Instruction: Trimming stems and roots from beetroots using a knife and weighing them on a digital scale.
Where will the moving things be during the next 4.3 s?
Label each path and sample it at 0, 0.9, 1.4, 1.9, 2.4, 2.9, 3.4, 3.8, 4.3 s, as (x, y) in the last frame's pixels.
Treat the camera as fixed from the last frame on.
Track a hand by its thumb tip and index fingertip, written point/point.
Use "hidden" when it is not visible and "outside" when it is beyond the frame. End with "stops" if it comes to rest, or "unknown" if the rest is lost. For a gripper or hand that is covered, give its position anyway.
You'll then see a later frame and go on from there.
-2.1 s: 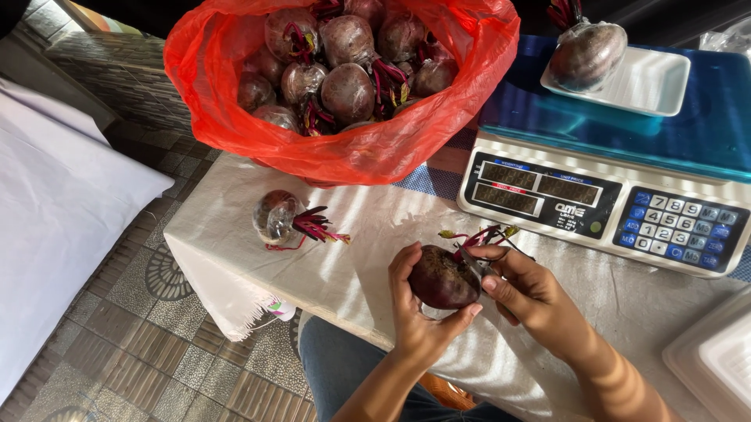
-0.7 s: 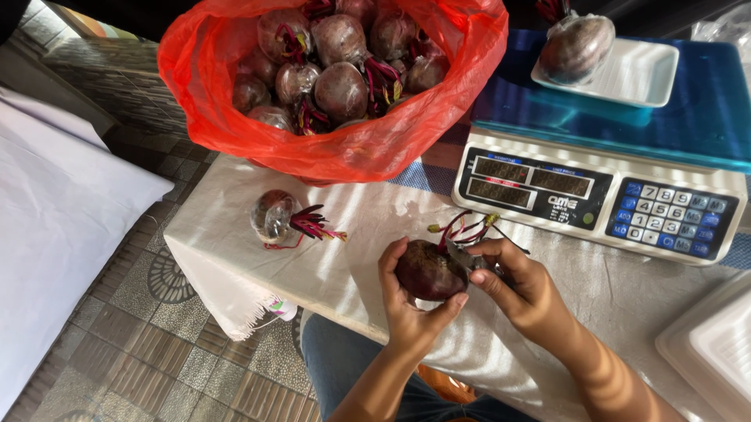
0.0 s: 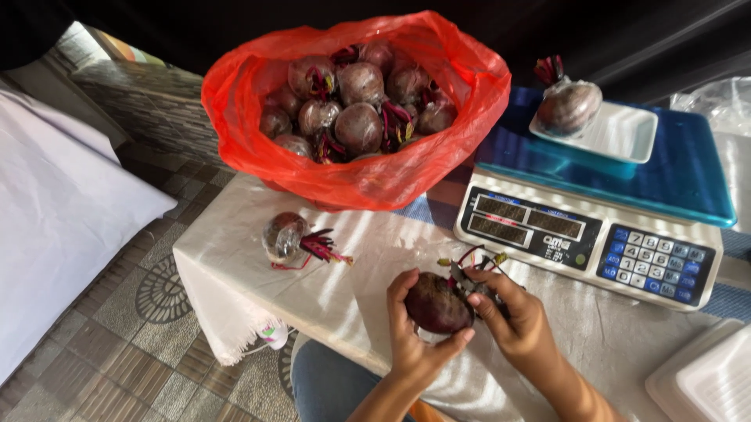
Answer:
dark beetroot with thin pink sprouts: (438, 304) (445, 307) (408, 293) (400, 294) (430, 309) (432, 307) (434, 308) (432, 308) (443, 319)
clear and green utility knife: (489, 297) (487, 304) (510, 289) (487, 306) (490, 308) (495, 310) (502, 309) (502, 308) (496, 307)
left hand: (469, 328)/(415, 276) (475, 333)/(430, 281) (403, 305)/(388, 268) (361, 278)/(424, 270) (400, 301)/(438, 279) (395, 284)/(454, 296) (400, 283)/(455, 298) (399, 283)/(454, 298) (407, 303)/(452, 303)
right hand: (472, 301)/(470, 277) (469, 296)/(471, 279) (496, 292)/(500, 266) (485, 316)/(465, 292) (485, 318)/(473, 283) (487, 321)/(472, 289) (490, 316)/(473, 288) (485, 315)/(469, 287) (476, 304)/(476, 276)

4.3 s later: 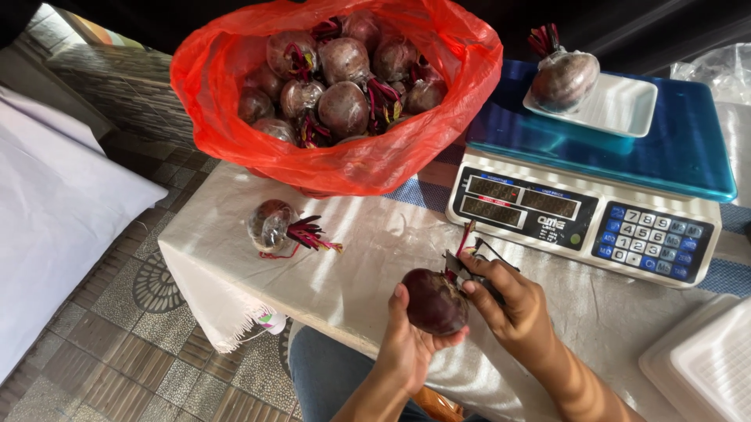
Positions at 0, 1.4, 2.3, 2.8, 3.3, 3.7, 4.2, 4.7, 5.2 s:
dark beetroot with thin pink sprouts: (435, 302) (398, 313) (422, 325) (377, 296) (508, 205) (659, 70) (631, 92) stops
clear and green utility knife: (488, 290) (517, 331) (502, 336) (525, 309) (498, 287) stops
left hand: (397, 288)/(445, 286) (367, 307)/(400, 281) (409, 317)/(424, 297) (343, 315)/(363, 264) (428, 297)/(395, 228) (410, 272)/(380, 246) (404, 274)/(381, 245) stops
right hand: (468, 287)/(468, 259) (491, 292)/(460, 280) (478, 316)/(453, 283) (456, 293)/(463, 251) (507, 227)/(545, 161) (625, 108)/(722, 16) (622, 109)/(704, 20) (733, 39)/outside (585, 55)/outside

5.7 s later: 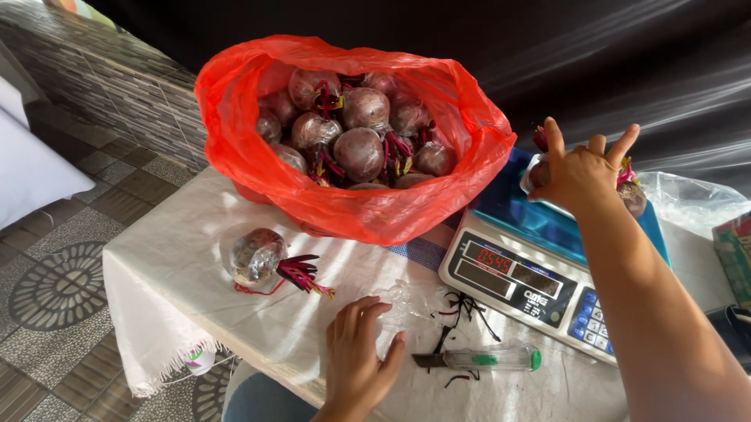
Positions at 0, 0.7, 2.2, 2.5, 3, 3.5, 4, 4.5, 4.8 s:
beetroot with thick cut red stems: (546, 176) (529, 258) (412, 375) (384, 347) (372, 331) (394, 340) (418, 351) (384, 342) (389, 337)
clear plastic wrap: (543, 176) (532, 260) (444, 357) (433, 347) (404, 340) (425, 350) (439, 362) (415, 357) (412, 349)
left hand: (400, 335)/(389, 310) (414, 356)/(401, 314) (385, 385)/(423, 336) (347, 353)/(399, 322) (330, 319)/(387, 316) (361, 333)/(398, 339) (406, 343)/(421, 344) (337, 327)/(402, 324) (344, 333)/(402, 330)
right hand: (522, 194)/(549, 121) (480, 285)/(577, 210) (487, 309)/(474, 322) (479, 316)/(485, 337) (469, 324)/(464, 329) (453, 338)/(448, 344) (450, 341)/(453, 348) (448, 344)/(454, 343) (472, 332)/(469, 318)

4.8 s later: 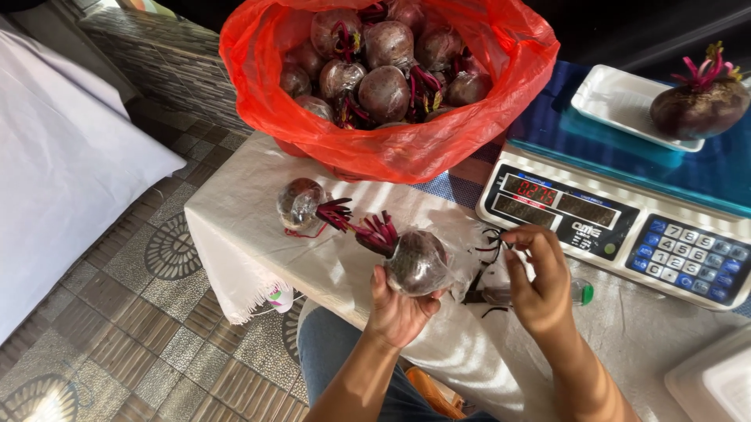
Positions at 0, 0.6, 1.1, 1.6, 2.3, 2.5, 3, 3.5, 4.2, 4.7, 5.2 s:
beetroot with thick cut red stems: (417, 263) (471, 275) (532, 233) (445, 267) (351, 277) (391, 274) (427, 280) (428, 285) (438, 289) (440, 288) (441, 295)
clear and green utility knife: (510, 295) (510, 295) (510, 295) (510, 295) (510, 295) (510, 295) (575, 292) (490, 288) (501, 295) stops
clear plastic wrap: (429, 267) (468, 283) (510, 273) (468, 283) (441, 233) stops
left hand: (374, 260)/(431, 257) (422, 271)/(403, 228) (483, 299)/(483, 307) (434, 282)/(440, 239) (311, 291)/(359, 257) (387, 303)/(385, 249) (457, 311)/(407, 250) (427, 299)/(430, 253) (438, 294)/(444, 255) (454, 306)/(440, 250) (435, 302)/(450, 264)
right hand: (503, 258)/(500, 243) (458, 317)/(485, 236) (532, 265)/(522, 222) (449, 303)/(450, 241) (466, 210)/(466, 178) (509, 259)/(501, 247) (578, 306)/(567, 276) (490, 297)/(480, 284) (483, 299)/(484, 287) (476, 294)/(474, 282) (474, 298)/(477, 285)

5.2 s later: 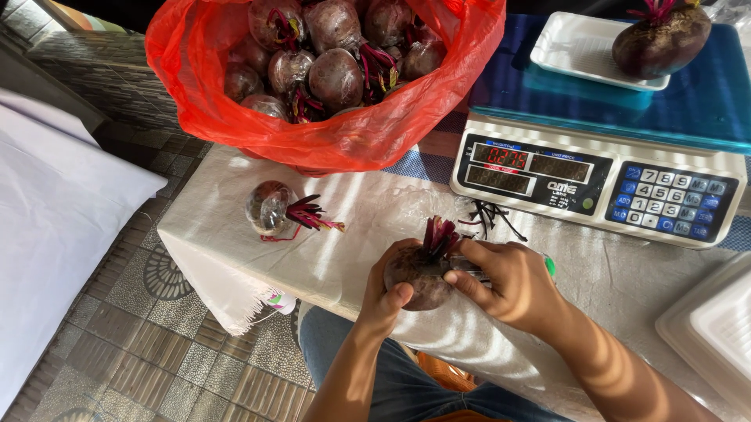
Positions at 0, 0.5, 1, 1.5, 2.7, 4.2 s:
beetroot with thick cut red stems: (418, 277) (420, 272) (419, 271) (420, 269) (414, 259) (403, 255)
clear and green utility knife: (475, 271) (471, 267) (476, 269) (477, 267) (494, 259) (515, 251)
left hand: (410, 285)/(425, 243) (419, 282)/(420, 238) (429, 284)/(418, 235) (432, 279)/(418, 236) (427, 269)/(402, 231) (442, 271)/(377, 233)
right hand: (451, 275)/(453, 260) (451, 271)/(458, 255) (451, 270)/(458, 262) (452, 265)/(464, 255) (470, 259)/(478, 256) (491, 252)/(499, 246)

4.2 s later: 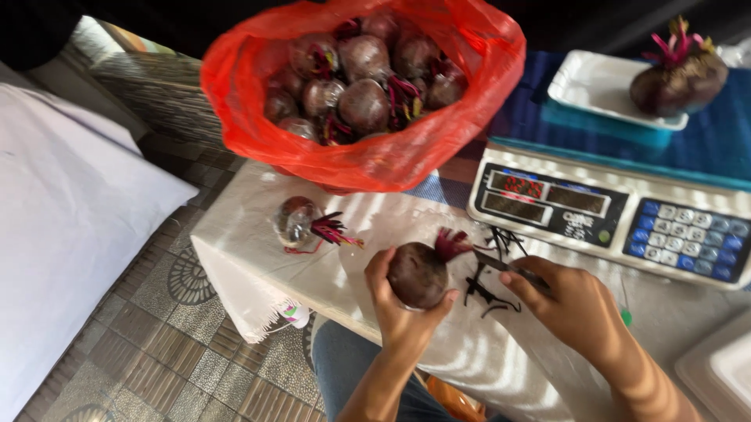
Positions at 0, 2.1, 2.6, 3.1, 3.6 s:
beetroot with thick cut red stems: (418, 274) (596, 65) (609, 67) (621, 62) (621, 62)
clear and green utility knife: (528, 278) (552, 311) (513, 306) stops
left hand: (455, 292)/(394, 252) (616, 100)/(591, 32) (632, 59)/outside (604, 41)/outside (575, 44)/(570, 4)
right hand: (504, 278)/(513, 272) (456, 295)/(476, 296) (460, 309)/(484, 302) (463, 307)/(483, 304) (458, 308)/(487, 293)

